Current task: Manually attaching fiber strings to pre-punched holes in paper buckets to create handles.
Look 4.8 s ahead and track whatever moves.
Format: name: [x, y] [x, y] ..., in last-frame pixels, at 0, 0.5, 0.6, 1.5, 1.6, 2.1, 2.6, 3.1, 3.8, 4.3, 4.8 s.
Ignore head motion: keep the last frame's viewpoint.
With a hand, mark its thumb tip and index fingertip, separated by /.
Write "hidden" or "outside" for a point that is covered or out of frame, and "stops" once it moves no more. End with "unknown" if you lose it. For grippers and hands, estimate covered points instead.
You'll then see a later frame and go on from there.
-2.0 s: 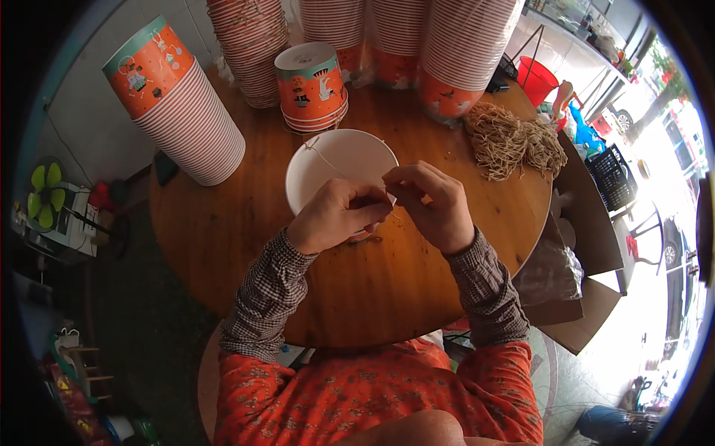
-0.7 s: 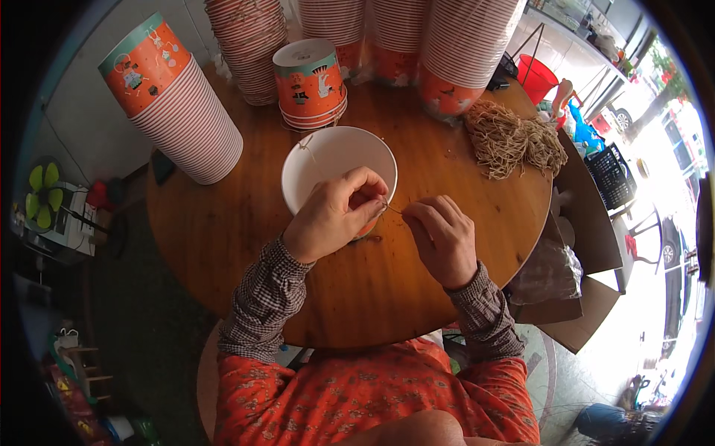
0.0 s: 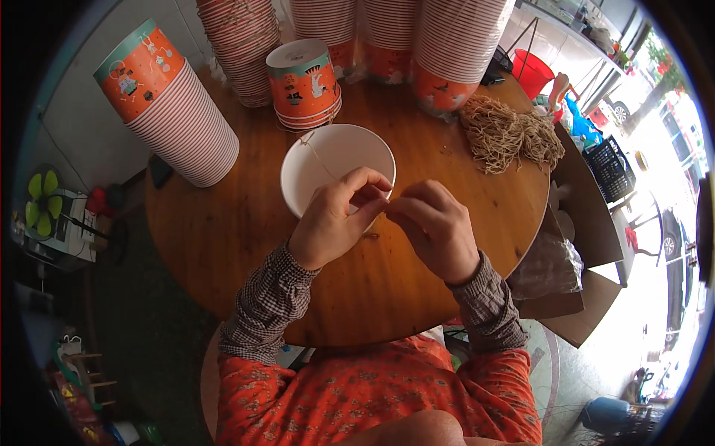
tan fiber string: [331, 175] [327, 169] [326, 166] [325, 168] [326, 167] [325, 162] [325, 161] [312, 167] [336, 165] [350, 166] [347, 167]
left hand: [384, 203]/[383, 188] [380, 200]/[377, 174] [380, 198]/[376, 174] [373, 190]/[372, 184] [372, 190]/[373, 182] [369, 193]/[370, 187] [368, 195]/[369, 191] [368, 183]/[374, 191] [374, 196]/[372, 195] [376, 199]/[376, 201] [377, 202]/[380, 200]
right hand: [401, 217]/[394, 208] [389, 196]/[387, 188] [390, 197]/[388, 190] [376, 200]/[375, 197] [375, 200]/[376, 196] [383, 203]/[387, 196] [382, 202]/[386, 195] [375, 204]/[381, 190] [392, 193]/[389, 186] [402, 190]/[400, 187] [400, 185]/[400, 185]

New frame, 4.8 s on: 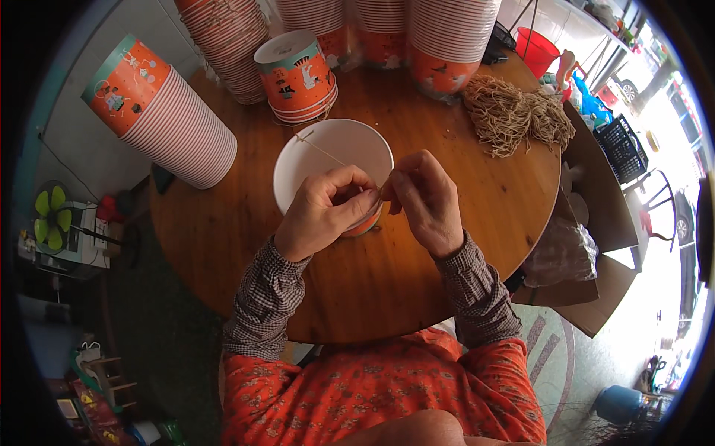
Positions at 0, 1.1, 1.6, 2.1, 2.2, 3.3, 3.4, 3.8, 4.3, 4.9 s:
orange paper bucket: [334, 174] [340, 172] [345, 162] [351, 139] [340, 127] [295, 68] stops
orange paper bucket: [126, 85] [126, 85] [126, 85] [126, 85] [126, 85] [126, 85] [126, 85] [126, 85] [120, 74] [204, 19]
tan fiber string: [338, 161] [341, 157] [391, 117] [318, 193] [308, 189] hidden hidden hidden hidden hidden
left hand: [372, 195]/[375, 193] [364, 204]/[365, 193] [360, 221]/[355, 216] [330, 196]/[323, 187] [323, 190]/[318, 183] [326, 191]/[315, 164] [323, 190]/[312, 163] [309, 180]/[296, 158] [262, 163]/[237, 146] [257, 165]/[203, 159]
right hand: [396, 176]/[396, 175] [382, 198]/[372, 185] [402, 107]/[400, 100] [420, 126]/[422, 101] [407, 138]/[412, 115] [309, 47]/[302, 43] [304, 50]/[299, 45] [113, 58]/[109, 47] [106, 50]/[114, 37] outside

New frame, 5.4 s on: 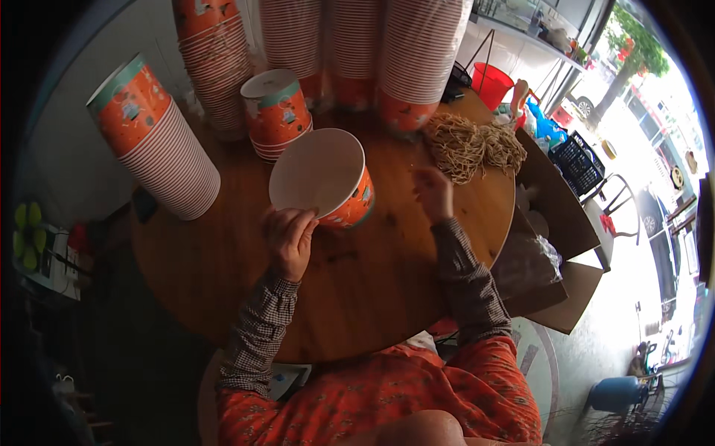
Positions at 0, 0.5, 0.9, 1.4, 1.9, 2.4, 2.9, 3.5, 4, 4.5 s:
left hand: [315, 219]/[315, 210] [328, 210]/[330, 198] [331, 216]/[337, 205] [322, 221]/[344, 248] [339, 230]/[343, 242] [343, 235]/[343, 235] [348, 237]/[343, 235] [337, 231]/[346, 244] [341, 234]/[343, 238] [343, 236]/[340, 237]
right hand: [416, 177]/[416, 172] [453, 163]/[453, 163] [425, 164]/[426, 164] [360, 227]/[359, 226] [358, 236]/[356, 230] [357, 236]/[356, 229] [357, 238]/[355, 235] stops

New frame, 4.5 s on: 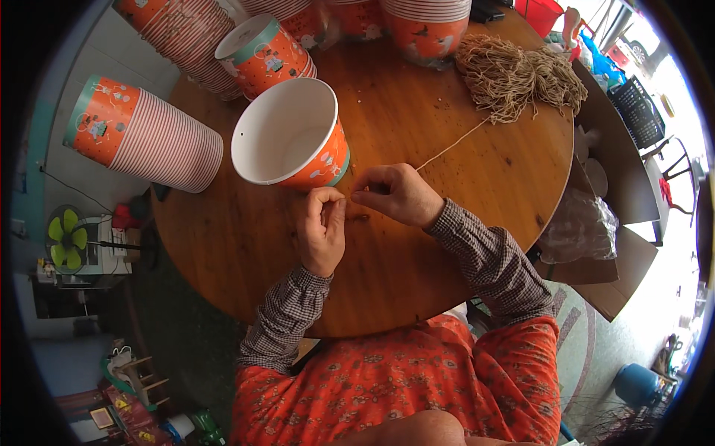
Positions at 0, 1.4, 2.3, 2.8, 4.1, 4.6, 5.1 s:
orange paper bucket: [290, 135] [313, 135] [331, 137] [336, 135] [336, 147] [327, 170] [325, 170]
tan fiber string: [436, 156] [464, 144] [435, 146] [438, 143] [456, 154] stops
left hand: [341, 199]/[339, 199] [325, 160]/[320, 147] [333, 177]/[331, 183] [344, 182]/[336, 180] [350, 195]/[366, 174] [346, 181]/[339, 149] [349, 183]/[350, 172]
right hand: [359, 199]/[361, 195] [385, 142]/[381, 144] [355, 195]/[352, 187] [359, 190]/[355, 182] [372, 166]/[376, 162] [373, 173]/[375, 164] [375, 183]/[376, 171]

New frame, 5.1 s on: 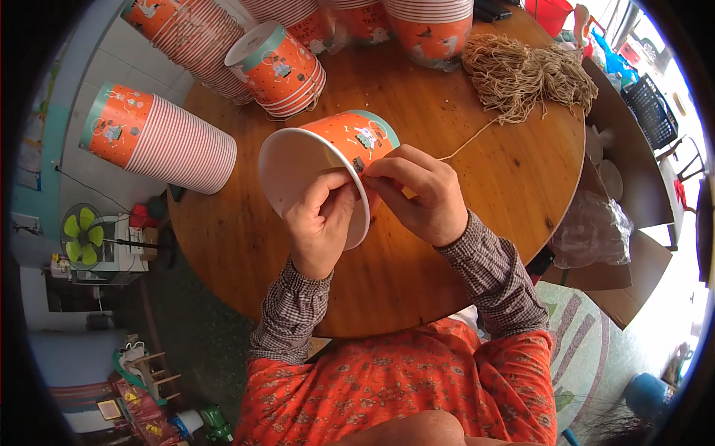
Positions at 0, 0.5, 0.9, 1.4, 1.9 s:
orange paper bucket: [327, 173] [330, 192] [325, 190] [317, 160] [317, 160]
tan fiber string: [452, 155] [459, 151] [447, 155] [432, 157] [439, 158]
left hand: [351, 185]/[351, 174] [349, 187]/[347, 169] [331, 176]/[338, 166] [320, 166]/[319, 162] [335, 168]/[340, 154]
right hand: [376, 185]/[376, 173] [378, 185]/[372, 171] [371, 196]/[368, 144] [356, 184]/[356, 153] [354, 180]/[355, 170]

